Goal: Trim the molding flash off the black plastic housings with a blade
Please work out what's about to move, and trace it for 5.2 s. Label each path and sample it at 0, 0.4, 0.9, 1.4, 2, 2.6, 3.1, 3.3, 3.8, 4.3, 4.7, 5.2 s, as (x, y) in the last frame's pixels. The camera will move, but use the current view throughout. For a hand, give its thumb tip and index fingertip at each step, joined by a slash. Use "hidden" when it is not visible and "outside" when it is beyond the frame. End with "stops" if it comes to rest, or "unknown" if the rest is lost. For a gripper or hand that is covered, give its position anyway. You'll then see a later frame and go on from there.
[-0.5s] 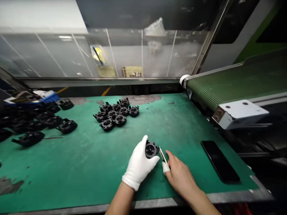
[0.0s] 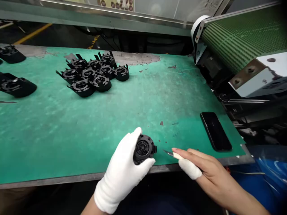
round black plastic housing: (144, 149) (144, 149) (133, 141) (140, 149) (140, 149) (120, 148) (122, 148) (122, 147) (129, 153) stops
scalpel-style trimming blade: (174, 155) (166, 152) (176, 134) (157, 146) (162, 143) (170, 132) (145, 146) (147, 143) (148, 147) (147, 149) (147, 148) (147, 146)
left hand: (149, 156)/(139, 130) (149, 155)/(140, 130) (125, 148)/(124, 124) (143, 157)/(133, 128) (144, 159)/(136, 130) (108, 141)/(106, 123) (132, 153)/(116, 129) (131, 152)/(118, 129) (132, 160)/(126, 132) (132, 160)/(128, 133) (143, 159)/(128, 134) (144, 159)/(128, 136)
right hand: (185, 165)/(172, 153) (182, 158)/(167, 147) (195, 143)/(180, 132) (170, 150)/(158, 142) (175, 146)/(162, 141) (186, 140)/(170, 133) (161, 151)/(146, 143) (166, 140)/(152, 132) (160, 151)/(148, 144) (162, 152)/(148, 144) (165, 153)/(148, 144) (161, 155)/(150, 142)

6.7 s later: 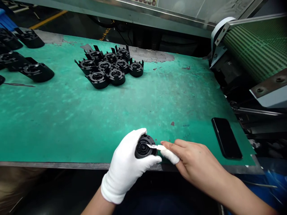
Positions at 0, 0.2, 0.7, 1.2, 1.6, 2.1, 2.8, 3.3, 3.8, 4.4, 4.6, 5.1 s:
scalpel-style trimming blade: (159, 148) (160, 143) (156, 147) (153, 140) (154, 146) (156, 136) (156, 147) (153, 148) (155, 144) (156, 147) (159, 140) (154, 137)
left hand: (155, 154)/(144, 131) (157, 156)/(143, 132) (155, 164)/(138, 122) (156, 151)/(138, 127) (156, 152)/(137, 127) (157, 153)/(138, 128) (157, 153)/(139, 128) (157, 151)/(140, 128) (157, 154)/(140, 128) stops
right hand: (176, 155)/(161, 144) (176, 154)/(163, 141) (168, 150)/(157, 144) (168, 146)/(155, 138) (171, 150)/(156, 142) (171, 144)/(158, 134) (165, 155)/(163, 161) (167, 156)/(162, 161) (171, 151)/(170, 156) (172, 151)/(173, 156) (170, 145)/(168, 149) (166, 136)/(159, 135)

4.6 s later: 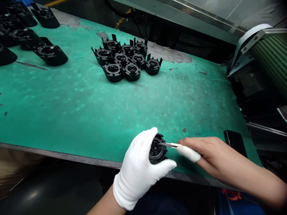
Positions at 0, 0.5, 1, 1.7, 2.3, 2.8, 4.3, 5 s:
round black plastic housing: (157, 149) (156, 149) (157, 148) (157, 148) (158, 148) (157, 147) (165, 153) (163, 152)
scalpel-style trimming blade: (172, 145) (166, 141) (166, 138) (165, 138) (169, 149) (167, 151) (175, 160) (171, 161)
left hand: (171, 161)/(156, 130) (169, 159)/(155, 131) (167, 158)/(155, 131) (168, 158)/(156, 131) (168, 158)/(156, 131) (169, 157)/(155, 130) (174, 166)/(166, 138) (174, 165)/(163, 139)
right hand: (185, 152)/(181, 156) (180, 142)/(172, 139) (176, 140)/(175, 141) (176, 139)/(175, 141) (186, 159)/(175, 158) (181, 161)/(175, 165) (194, 177)/(178, 160) (187, 184)/(170, 164)

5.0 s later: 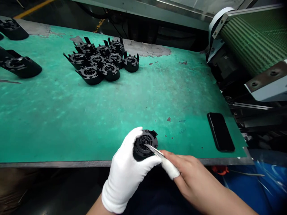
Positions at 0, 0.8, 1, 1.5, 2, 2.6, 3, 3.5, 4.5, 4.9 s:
scalpel-style trimming blade: (156, 151) (155, 123) (163, 140) (161, 147) (156, 154) (160, 145) (161, 145) (159, 139) (167, 149) (169, 145)
left hand: (157, 154)/(144, 132) (154, 177)/(137, 152) (151, 161)/(133, 134) (153, 153)/(144, 127) (155, 154)/(142, 128) (154, 154)/(144, 132) (154, 153)/(146, 133) (156, 150)/(149, 133) (161, 150)/(145, 137) (156, 152)/(145, 128)
right hand: (171, 169)/(156, 154) (165, 137)/(155, 128) (177, 149)/(164, 140) (175, 158)/(161, 149) (170, 169)/(154, 160) (171, 152)/(162, 142) (174, 153)/(165, 142) (170, 145)/(162, 137) (179, 159)/(170, 148) (183, 153)/(171, 144)

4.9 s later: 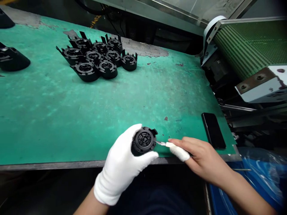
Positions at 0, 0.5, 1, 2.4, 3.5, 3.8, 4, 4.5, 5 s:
round black plastic housing: (144, 141) (141, 138) (142, 138) (143, 145) (144, 145) (129, 136) (141, 140) (144, 143) (145, 143)
scalpel-style trimming blade: (166, 144) (158, 144) (157, 139) (153, 153) (154, 156) (166, 146) (164, 144) (163, 143) (162, 143)
left hand: (153, 150)/(143, 127) (145, 153)/(141, 121) (144, 151)/(142, 124) (153, 156)/(137, 131) (149, 156)/(138, 127) (137, 143)/(119, 117) (148, 149)/(136, 121) (147, 152)/(144, 125) (147, 152)/(145, 125)
right hand: (179, 151)/(168, 143) (171, 146)/(159, 140) (172, 143)/(160, 136) (171, 167)/(154, 152) (175, 166)/(155, 156) (184, 155)/(166, 146) (179, 150)/(164, 143) (180, 151)/(166, 147) (175, 146)/(163, 140)

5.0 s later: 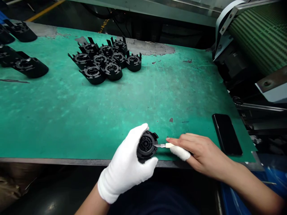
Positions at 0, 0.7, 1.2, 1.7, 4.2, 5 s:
round black plastic housing: (147, 145) (147, 145) (149, 145) (150, 146) (143, 150) (144, 146)
scalpel-style trimming blade: (166, 145) (162, 140) (161, 142) (162, 139) hidden hidden
left hand: (149, 154)/(147, 126) (150, 154)/(147, 126) (152, 153)/(146, 126) (154, 151)/(145, 126) (120, 138)/(116, 120) (154, 152)/(139, 131)

